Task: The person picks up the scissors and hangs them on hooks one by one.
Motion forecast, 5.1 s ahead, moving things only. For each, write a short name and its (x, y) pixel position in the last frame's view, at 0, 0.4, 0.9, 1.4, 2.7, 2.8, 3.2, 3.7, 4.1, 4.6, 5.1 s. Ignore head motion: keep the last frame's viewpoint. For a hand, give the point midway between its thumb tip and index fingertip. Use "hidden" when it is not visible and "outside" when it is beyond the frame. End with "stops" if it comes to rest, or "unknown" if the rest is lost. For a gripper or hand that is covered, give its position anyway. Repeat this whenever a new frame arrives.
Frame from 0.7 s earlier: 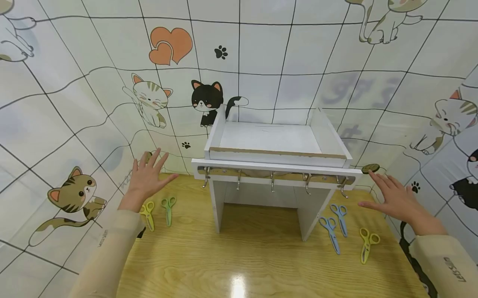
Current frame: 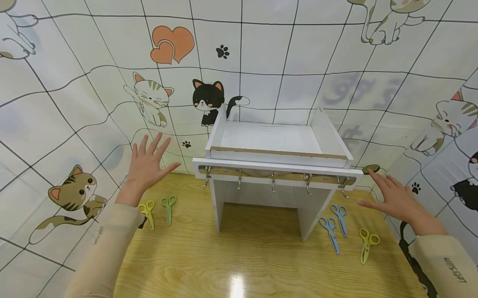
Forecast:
left hand: (177, 151) (178, 141) (189, 137) (212, 150) (225, 159) stops

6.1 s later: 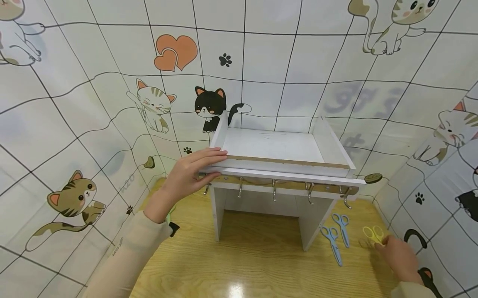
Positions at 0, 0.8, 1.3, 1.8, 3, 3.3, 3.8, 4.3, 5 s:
yellow scissors: (377, 239) (388, 206) (388, 206) (357, 217) (344, 217) (336, 213) stops
right hand: (383, 248) (393, 215) (392, 213) (366, 223) (350, 222) (352, 222) (351, 231) (342, 242) (339, 246)

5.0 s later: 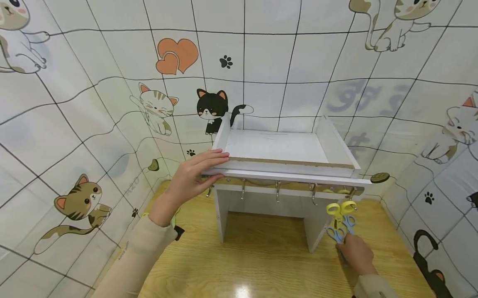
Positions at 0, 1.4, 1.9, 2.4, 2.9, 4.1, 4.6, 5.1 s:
blue scissors: (339, 240) (361, 217) (380, 203) (393, 190) (393, 186) (336, 211) (321, 218) (314, 220)
right hand: (346, 248) (372, 225) (388, 211) (401, 201) (401, 197) (343, 223) (327, 227) (320, 226)

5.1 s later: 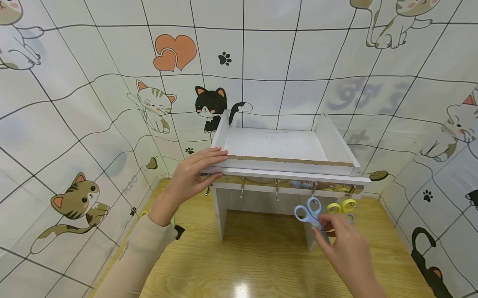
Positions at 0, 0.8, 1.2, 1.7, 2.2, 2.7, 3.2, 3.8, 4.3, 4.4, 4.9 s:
blue scissors: (314, 219) (306, 210) stops
right hand: (319, 225) (325, 221) (343, 217) (383, 205) (378, 203) (368, 211) (361, 222) (354, 236) (356, 237) (357, 238) (364, 231)

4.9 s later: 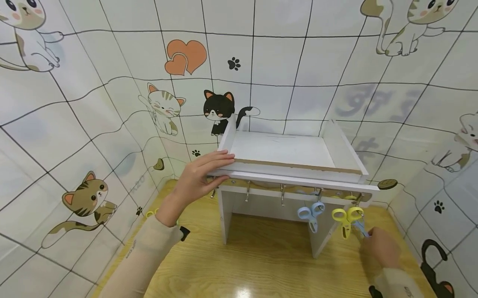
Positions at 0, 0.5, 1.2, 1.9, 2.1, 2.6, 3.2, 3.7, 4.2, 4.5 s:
blue scissors: (362, 230) (388, 203) (417, 173) (354, 195) (332, 204) (293, 220) (286, 222) (278, 213) stops
right hand: (372, 240) (398, 216) (427, 192) (363, 214) (345, 221) (306, 233) (298, 232) (300, 230) (336, 207) (360, 184)

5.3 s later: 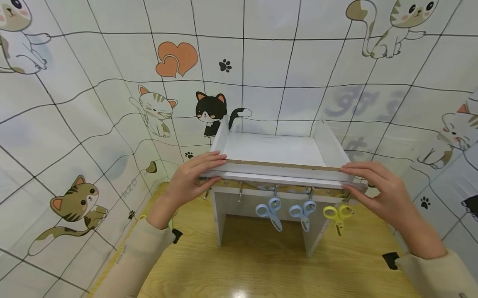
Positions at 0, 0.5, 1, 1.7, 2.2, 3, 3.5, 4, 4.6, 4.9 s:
green scissors: hidden (170, 219) (170, 219) (170, 219) (170, 219) (169, 218) (170, 213) (168, 193) (170, 164) (176, 160)
left hand: (227, 170) (192, 162) (177, 177) (168, 206) (168, 219) (168, 227) (168, 218) (169, 199) (172, 171) (177, 171)

